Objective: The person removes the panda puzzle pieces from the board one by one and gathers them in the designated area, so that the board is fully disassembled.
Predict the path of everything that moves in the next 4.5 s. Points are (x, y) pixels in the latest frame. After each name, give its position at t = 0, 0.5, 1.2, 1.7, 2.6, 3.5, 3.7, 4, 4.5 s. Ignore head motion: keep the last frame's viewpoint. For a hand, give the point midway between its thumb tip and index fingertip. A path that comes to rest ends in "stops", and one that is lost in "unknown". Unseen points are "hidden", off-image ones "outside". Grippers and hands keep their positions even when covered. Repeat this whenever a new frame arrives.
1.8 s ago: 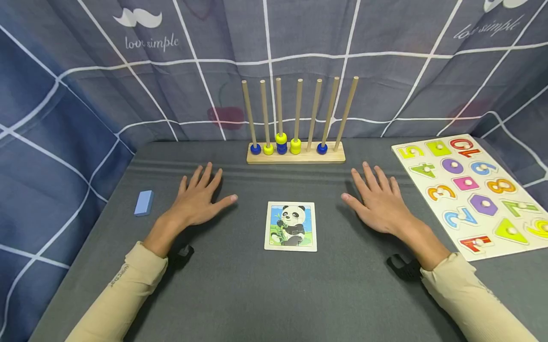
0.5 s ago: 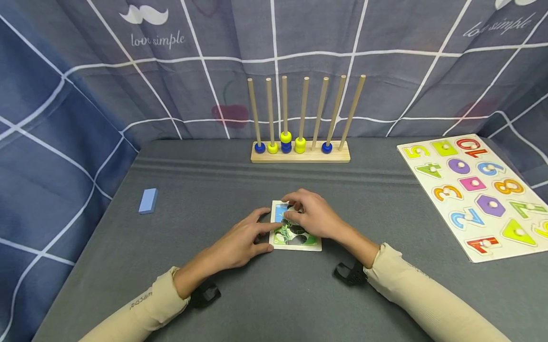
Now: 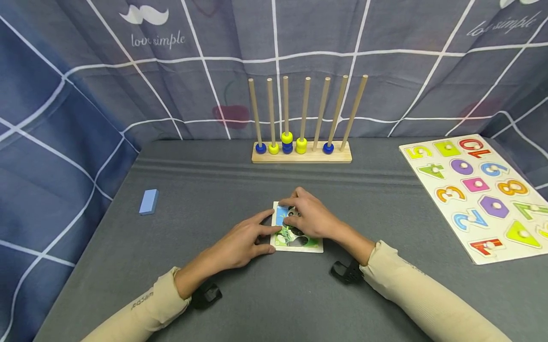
blue sky corner puzzle piece: (283, 212) (283, 212) (283, 211) (283, 211) (282, 212) (284, 208) (287, 205) (300, 203) (326, 206)
right hand: (279, 213) (278, 214) (280, 215) (280, 213) (281, 212) (282, 208) (285, 205) (299, 202) (326, 206)

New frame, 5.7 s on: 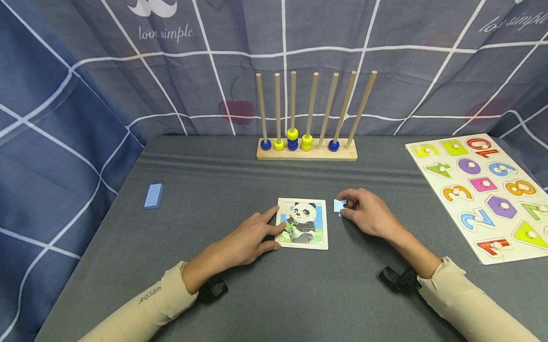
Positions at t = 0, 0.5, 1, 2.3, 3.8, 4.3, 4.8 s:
right hand: (339, 207) (339, 207) (330, 205) (297, 212) (298, 212) (300, 210) (301, 206)

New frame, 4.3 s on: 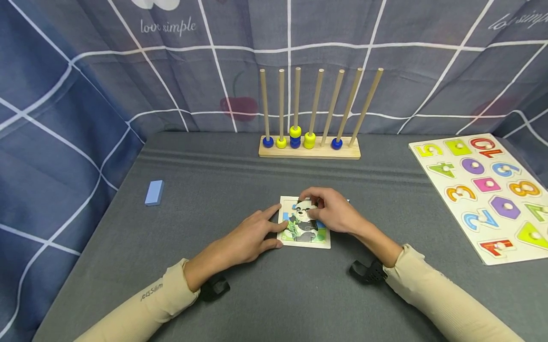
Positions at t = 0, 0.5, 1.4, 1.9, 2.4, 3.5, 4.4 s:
white panda face puzzle piece: (305, 206) (305, 204) (330, 204) (359, 206) (364, 207) (363, 206) hidden
right hand: (303, 208) (304, 205) (331, 203) (360, 205) (364, 207) (364, 208) (337, 209)

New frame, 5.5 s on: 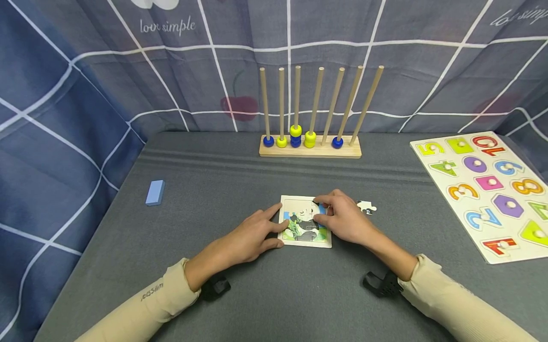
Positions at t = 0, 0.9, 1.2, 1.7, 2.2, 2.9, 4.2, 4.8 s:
panda ear and sky corner puzzle piece: (319, 208) (320, 210) (320, 210) (320, 210) (320, 209) (320, 210) (320, 205) (337, 202)
right hand: (312, 210) (311, 214) (312, 217) (311, 215) (310, 215) (310, 217) (317, 207) (334, 204)

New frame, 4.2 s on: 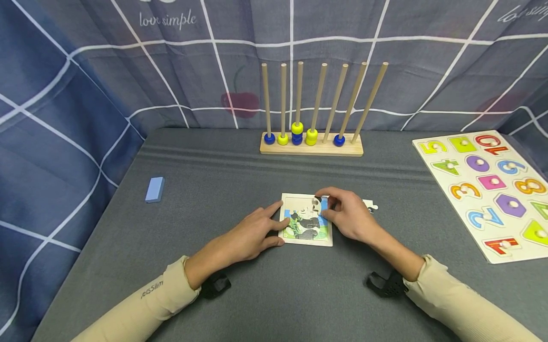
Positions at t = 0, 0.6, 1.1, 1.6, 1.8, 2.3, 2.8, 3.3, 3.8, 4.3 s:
panda ear and sky corner puzzle piece: (321, 203) (339, 200) (371, 205) (385, 207) (386, 208) (388, 208) (387, 207) (387, 208) (387, 207) hidden
right hand: (318, 205) (336, 203) (366, 207) (383, 209) (385, 209) (385, 209) (384, 208) (385, 207) (382, 207) (348, 213)

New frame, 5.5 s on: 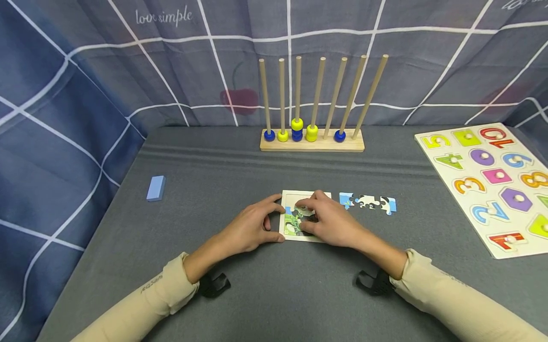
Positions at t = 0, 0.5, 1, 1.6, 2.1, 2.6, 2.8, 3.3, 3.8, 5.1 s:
bamboo and panda paw puzzle piece: (293, 214) (292, 214) (292, 213) (292, 213) (292, 213) (292, 214) (292, 214) (293, 208) (300, 210) (346, 219)
right hand: (297, 218) (295, 219) (295, 219) (294, 217) (294, 217) (296, 216) (296, 215) (298, 210) (306, 213) (353, 222)

